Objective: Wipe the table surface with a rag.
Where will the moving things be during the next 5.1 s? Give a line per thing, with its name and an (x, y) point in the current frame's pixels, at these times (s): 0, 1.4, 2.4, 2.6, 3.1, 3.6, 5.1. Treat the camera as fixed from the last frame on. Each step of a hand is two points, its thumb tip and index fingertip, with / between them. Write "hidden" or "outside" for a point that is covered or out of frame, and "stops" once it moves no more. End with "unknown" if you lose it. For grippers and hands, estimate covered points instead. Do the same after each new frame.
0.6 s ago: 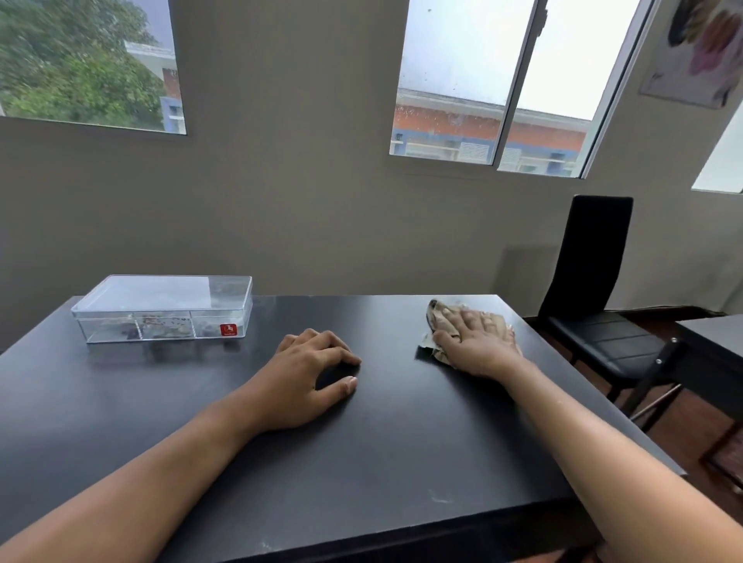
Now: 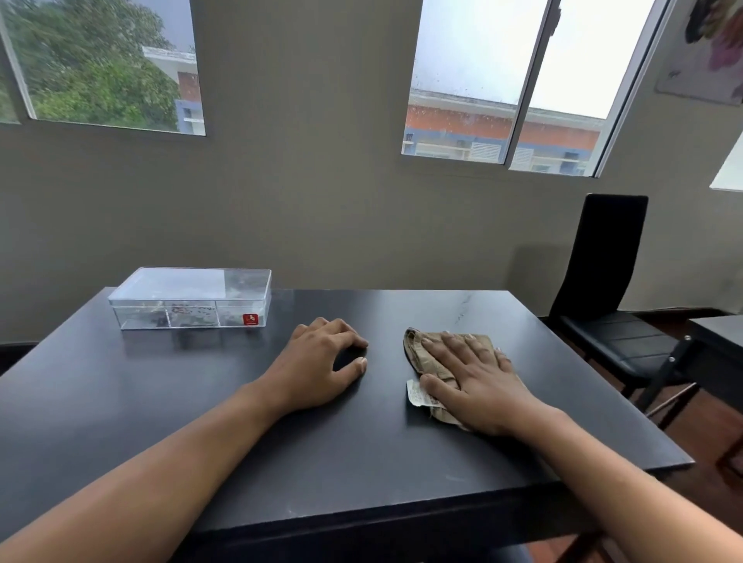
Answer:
beige rag with white tag: (456, 374) (407, 339) (343, 319) (340, 351) (355, 369) (366, 364) (509, 356)
left hand: (366, 359)/(368, 344) (337, 353)/(338, 332) (267, 335)/(269, 334) (269, 325)/(272, 330) (316, 354)/(304, 342) (361, 337)/(343, 312) (492, 349)/(494, 330)
right hand: (427, 377)/(426, 336) (375, 344)/(385, 310) (311, 326)/(320, 297) (303, 358)/(315, 318) (356, 329)/(370, 324) (378, 329)/(390, 322) (534, 330)/(532, 322)

